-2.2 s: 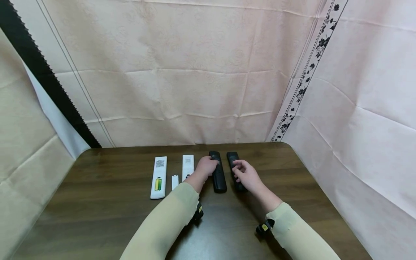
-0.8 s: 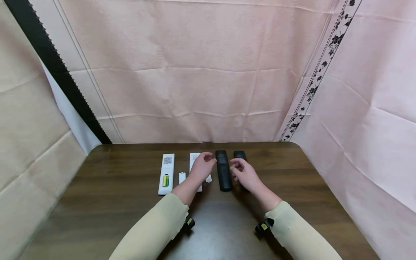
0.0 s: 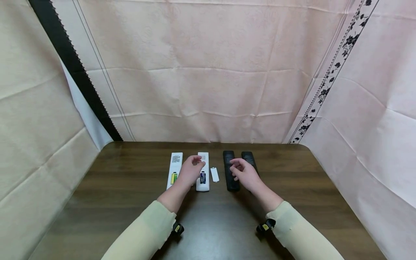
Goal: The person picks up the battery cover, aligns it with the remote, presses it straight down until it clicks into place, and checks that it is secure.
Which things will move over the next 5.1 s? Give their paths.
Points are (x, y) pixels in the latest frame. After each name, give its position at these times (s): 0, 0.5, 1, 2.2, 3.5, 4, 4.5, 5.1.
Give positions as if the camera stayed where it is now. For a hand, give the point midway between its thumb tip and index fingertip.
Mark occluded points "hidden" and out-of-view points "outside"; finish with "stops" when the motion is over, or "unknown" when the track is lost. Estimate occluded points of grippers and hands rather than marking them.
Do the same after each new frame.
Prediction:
white remote with black batteries: (203, 172) (203, 172) (203, 172) (203, 172) (204, 171) (205, 170) (205, 168) (207, 163)
left hand: (202, 159) (202, 160) (203, 156) (204, 162) (203, 158) (199, 155) (201, 153) (202, 147)
right hand: (229, 165) (223, 171) (215, 175) (211, 173) (211, 172) (212, 170) (215, 169) (216, 167)

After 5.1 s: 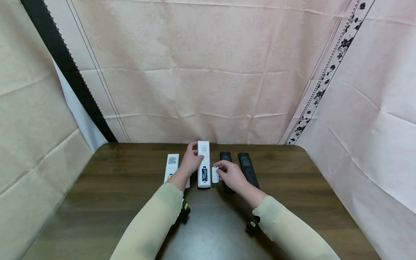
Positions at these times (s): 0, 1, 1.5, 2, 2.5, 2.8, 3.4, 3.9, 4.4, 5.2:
right hand: (213, 168) (209, 167) (207, 167) (207, 168) (208, 168) (209, 168) (209, 169) (210, 166) (212, 159) (212, 159)

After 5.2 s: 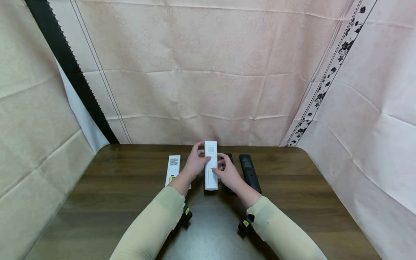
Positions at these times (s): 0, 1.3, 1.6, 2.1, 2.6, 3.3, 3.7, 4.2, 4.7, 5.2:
left hand: (206, 149) (206, 156) (206, 157) (205, 158) (203, 160) (200, 157) (194, 159) (189, 161) (182, 164) (173, 166)
right hand: (214, 161) (220, 164) (223, 165) (223, 165) (223, 166) (219, 166) (215, 168) (209, 171) (195, 179) (188, 180)

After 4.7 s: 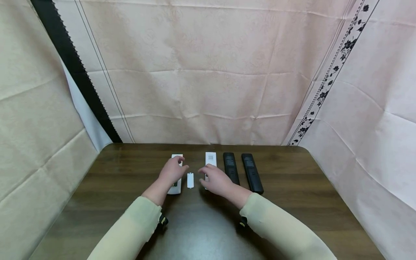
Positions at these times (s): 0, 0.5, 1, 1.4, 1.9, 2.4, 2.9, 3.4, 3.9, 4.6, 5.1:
white remote with yellow-green batteries: (176, 174) (176, 174) (176, 174) (176, 174) (176, 173) (177, 173) (176, 173) (179, 171) (184, 167) (186, 165) (188, 164)
left hand: (184, 163) (175, 165) (174, 165) (174, 165) (175, 163) (173, 160) (172, 160) (175, 157) (179, 152) (181, 151) (182, 151)
right hand: (197, 178) (190, 179) (189, 178) (187, 180) (188, 179) (187, 178) (186, 175) (189, 172) (193, 170) (190, 170) (188, 170)

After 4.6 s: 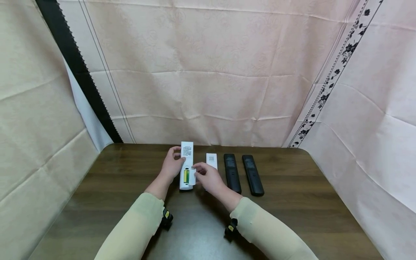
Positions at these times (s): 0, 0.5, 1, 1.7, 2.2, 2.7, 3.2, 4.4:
left hand: (182, 152) (183, 151) (184, 152) (185, 153) (185, 153) (184, 151) (184, 151) (185, 160)
right hand: (191, 170) (189, 170) (189, 170) (189, 170) (193, 164) (193, 162) (193, 162) (206, 165)

